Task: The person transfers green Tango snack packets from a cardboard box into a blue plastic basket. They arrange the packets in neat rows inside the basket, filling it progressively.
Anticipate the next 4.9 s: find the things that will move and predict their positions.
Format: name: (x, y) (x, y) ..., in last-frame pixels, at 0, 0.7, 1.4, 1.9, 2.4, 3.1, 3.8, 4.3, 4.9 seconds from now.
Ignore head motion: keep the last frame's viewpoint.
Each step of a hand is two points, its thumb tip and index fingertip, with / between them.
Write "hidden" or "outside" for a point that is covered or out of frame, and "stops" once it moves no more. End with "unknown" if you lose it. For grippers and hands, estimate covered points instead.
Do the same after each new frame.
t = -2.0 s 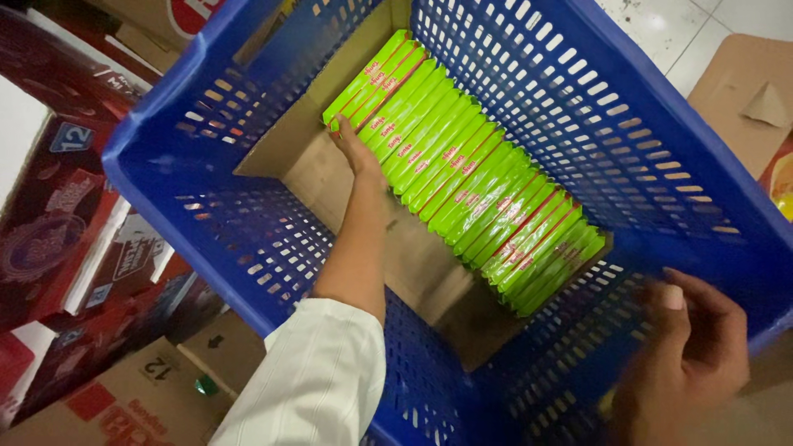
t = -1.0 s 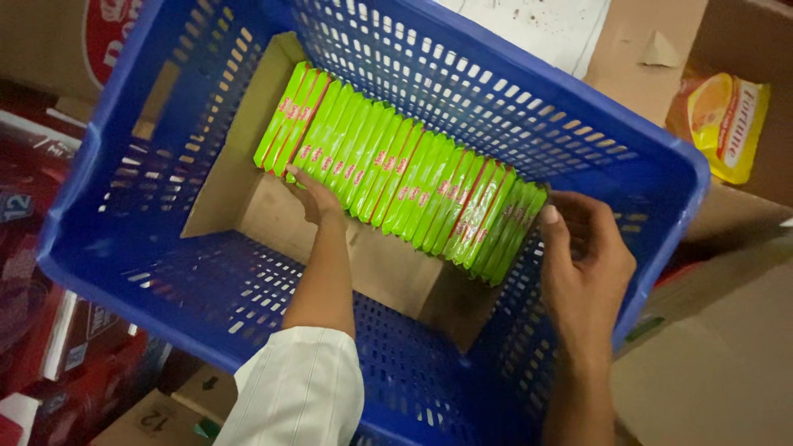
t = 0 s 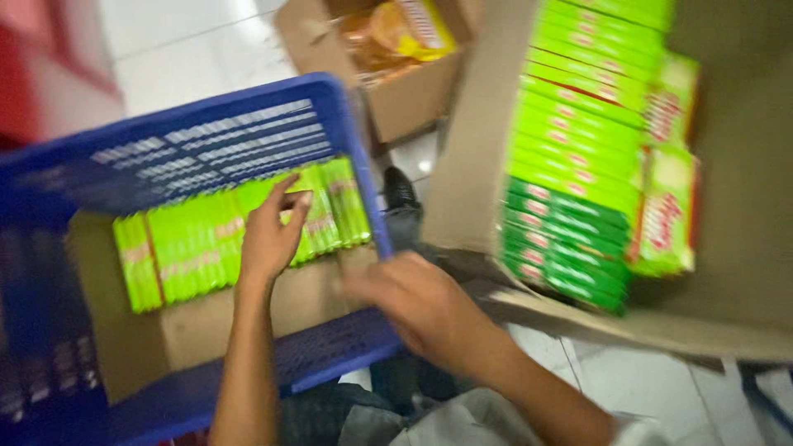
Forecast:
single green Tango packet: (665, 211) (665, 211) (671, 230) (731, 239) (555, 94) (153, 236) (119, 248) (99, 240) (103, 248)
left hand: (307, 214)/(289, 177) (428, 235)/(429, 208) (452, 235)/(444, 199) (461, 236)/(458, 208) (299, 288)/(282, 254) (93, 290)/(90, 278) (113, 267)/(111, 267) (99, 269)/(79, 236) (131, 265)/(112, 234)
right hand: (434, 295)/(415, 267) (697, 144)/(689, 134) (690, 218)/(682, 183) outside/(779, 175) (562, 76)/(538, 85) (210, 229)/(206, 206) (206, 247)/(201, 239) (222, 255)/(220, 249) (266, 275)/(234, 239)

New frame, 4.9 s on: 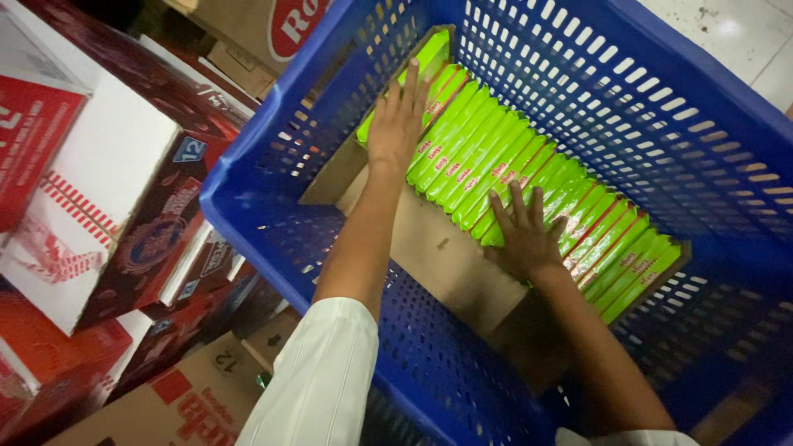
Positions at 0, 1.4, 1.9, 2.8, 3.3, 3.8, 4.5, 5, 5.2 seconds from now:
left hand: (407, 118)/(430, 81) (563, 384)/(578, 340) (534, 361)/(531, 320) (552, 371)/(543, 334) (552, 373)/(545, 333) (558, 381)/(547, 337) (623, 417)/(621, 373) outside outside/(604, 423)
right hand: (478, 255)/(494, 198) outside outside outside outside outside unknown

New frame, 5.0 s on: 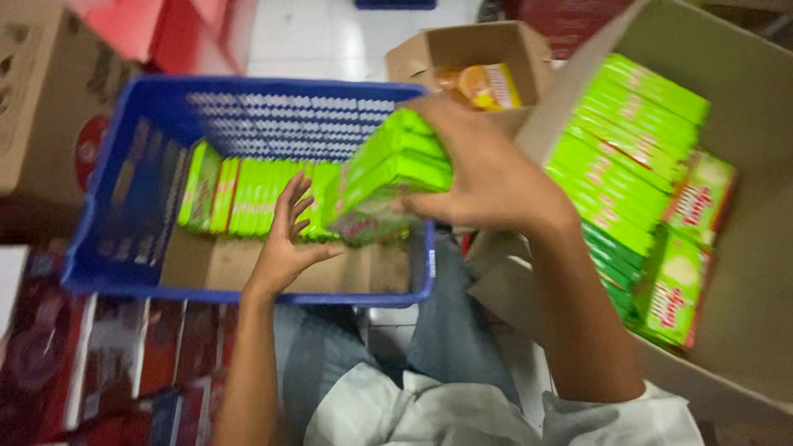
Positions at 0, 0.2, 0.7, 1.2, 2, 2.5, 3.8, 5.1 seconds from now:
bunch of green Tango packets: (390, 176) (333, 215) (280, 215) (218, 177) (213, 178) (211, 181) stops
left hand: (347, 253)/(321, 180) (323, 255)/(314, 208) (258, 214)/(233, 208) (230, 203)/(192, 205) (222, 201)/(187, 179) (176, 213)/(185, 241) (214, 213)/(203, 168) (336, 216)/(331, 191)
right hand: (404, 214)/(402, 125) (355, 202)/(346, 145) (326, 179)/(327, 160) (320, 189)/(321, 177) (323, 197)/(323, 181) (327, 201)/(327, 186) (326, 203)/(331, 188) (509, 248)/(496, 226)

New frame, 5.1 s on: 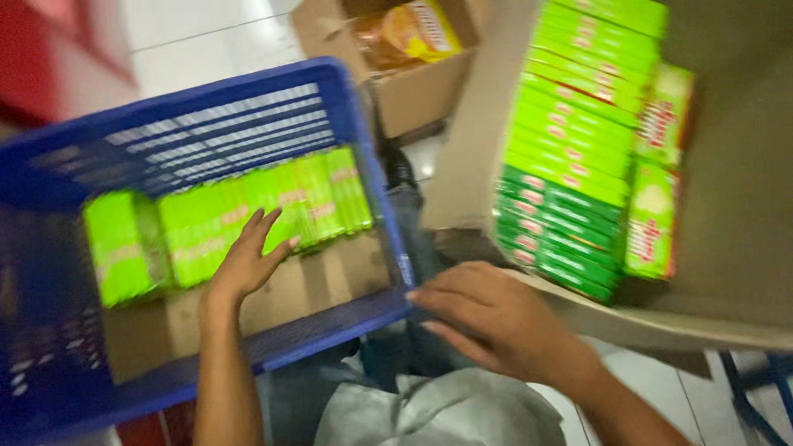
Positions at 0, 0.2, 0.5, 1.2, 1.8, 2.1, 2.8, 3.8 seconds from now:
bunch of green Tango packets: (611, 12) (611, 12) (611, 12) outside outside outside (747, 91) (250, 260)
left hand: (280, 254)/(267, 223) (305, 250)/(291, 224) (300, 268)/(285, 249) (308, 253)/(294, 240) (312, 242)/(295, 233) (318, 242)/(302, 228) (329, 240)/(313, 210) (197, 293)/(138, 281)
right hand: (480, 294)/(460, 268) (611, 183)/(606, 175) (635, 103)/(640, 106) outside/(665, 15) (641, 16)/outside outside (671, 132)/outside (297, 188)/(305, 174)

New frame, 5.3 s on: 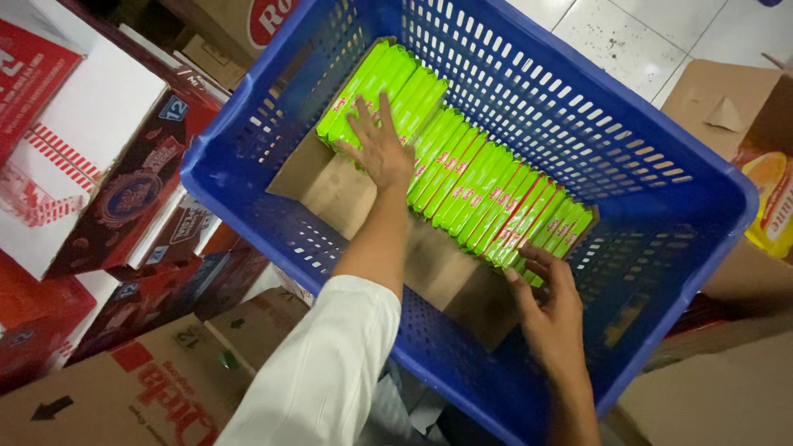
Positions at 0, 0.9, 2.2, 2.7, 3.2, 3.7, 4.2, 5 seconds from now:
left hand: (412, 140)/(379, 83) (406, 165)/(391, 128) (512, 313)/(515, 296) (487, 287)/(483, 276) (493, 295)/(497, 282) (501, 297)/(503, 285) (527, 314)/(521, 288) outside/(642, 357)
right hand: (506, 281)/(517, 255) (501, 280)/(504, 259) outside outside outside outside outside outside

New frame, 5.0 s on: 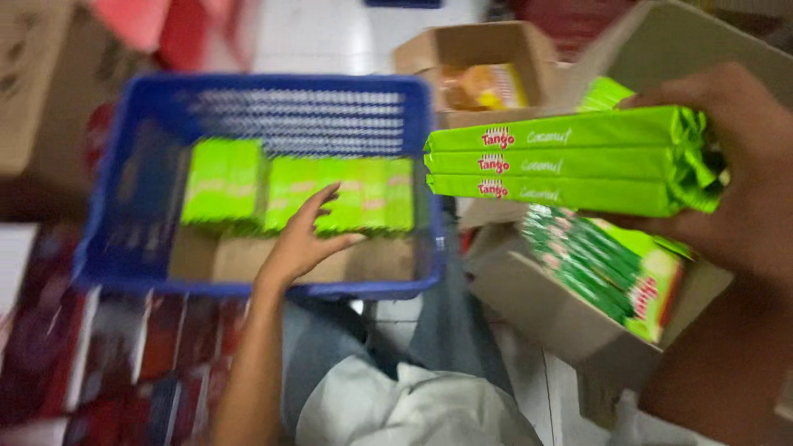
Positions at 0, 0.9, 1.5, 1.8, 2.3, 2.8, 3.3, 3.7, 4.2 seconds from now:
bunch of green Tango packets: (570, 161) (287, 178) (264, 170) (268, 172) stops
left hand: (389, 244)/(370, 164) (277, 194)/(248, 190) (272, 186)/(241, 189) (276, 192)/(242, 187) (279, 193)/(241, 170) (209, 194)/(220, 221) (180, 197)/(189, 218) (184, 200)/(190, 220) (185, 203)/(194, 221)
right hand: (580, 221)/(619, 124) (351, 208)/(353, 182) (362, 221)/(359, 204) (355, 220)/(357, 203) (351, 216)/(355, 200) (350, 218)/(355, 203) (348, 220)/(352, 205) (353, 218)/(358, 204) (351, 212)/(357, 200)

